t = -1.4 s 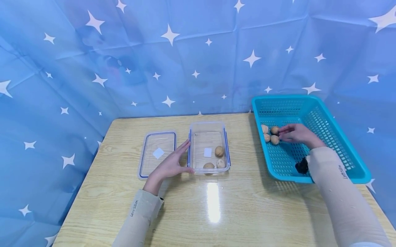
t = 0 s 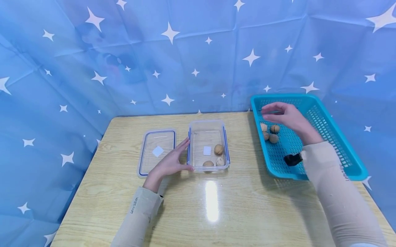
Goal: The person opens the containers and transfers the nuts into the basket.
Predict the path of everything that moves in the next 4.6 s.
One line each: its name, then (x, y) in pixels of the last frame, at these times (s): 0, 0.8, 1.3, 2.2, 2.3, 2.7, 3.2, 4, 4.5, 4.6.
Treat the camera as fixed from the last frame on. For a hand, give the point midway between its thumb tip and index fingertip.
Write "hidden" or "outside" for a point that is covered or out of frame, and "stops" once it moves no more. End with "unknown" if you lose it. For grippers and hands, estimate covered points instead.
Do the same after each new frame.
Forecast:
brown walnut: (208, 165) (208, 165) (208, 165) (208, 165) (208, 165) (202, 164) (196, 164) (195, 163) (195, 160) (196, 155)
right hand: (268, 112) (240, 121) (220, 135) (208, 151) (207, 153) (202, 159) (200, 162) (200, 162) (200, 158) (200, 154)

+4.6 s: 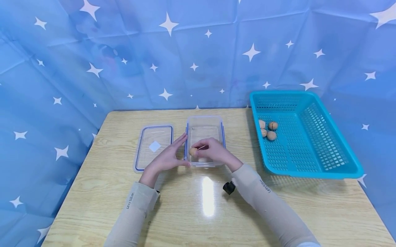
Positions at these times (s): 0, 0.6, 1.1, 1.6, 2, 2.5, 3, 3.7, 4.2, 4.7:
brown walnut: (194, 152) (202, 135) (218, 118) (240, 105) (256, 98) (271, 103) (278, 116) (277, 130) stops
right hand: (198, 150) (207, 132) (224, 116) (246, 103) (263, 97) (278, 101) (284, 112) (282, 127) (284, 125) (286, 117)

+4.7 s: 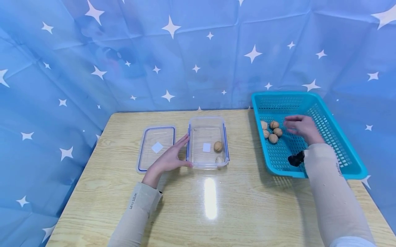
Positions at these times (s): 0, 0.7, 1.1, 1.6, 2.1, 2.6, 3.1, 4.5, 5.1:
brown walnut: (218, 146) (218, 146) (218, 146) (218, 146) (210, 149) (203, 152) (196, 155) (196, 149) (215, 120)
right hand: (288, 118) (275, 100) (252, 105) (225, 125) (213, 135) (206, 139) (201, 151) (201, 147) (221, 118)

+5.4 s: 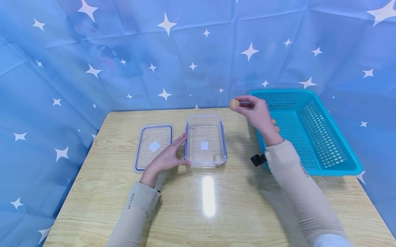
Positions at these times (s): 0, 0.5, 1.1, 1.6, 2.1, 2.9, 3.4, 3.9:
brown walnut: (235, 104) (271, 98) (283, 112) (281, 122) (280, 124) stops
right hand: (240, 102) (277, 95) (288, 109) (287, 119) (286, 122) (288, 119) (287, 110) (278, 101)

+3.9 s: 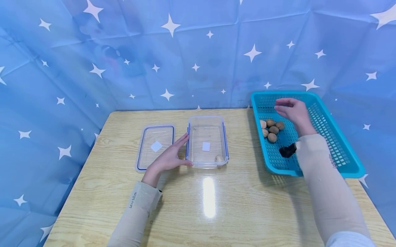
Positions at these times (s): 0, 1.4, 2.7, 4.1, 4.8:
pale walnut: (219, 159) (219, 159) hidden (194, 158) (198, 143)
right hand: (280, 102) (227, 123) (202, 157) (199, 157) (203, 141)

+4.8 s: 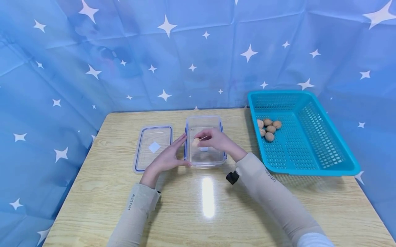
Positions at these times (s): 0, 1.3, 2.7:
pale walnut: (196, 143) (266, 100) (287, 126)
right hand: (201, 141) (273, 98) (295, 125)

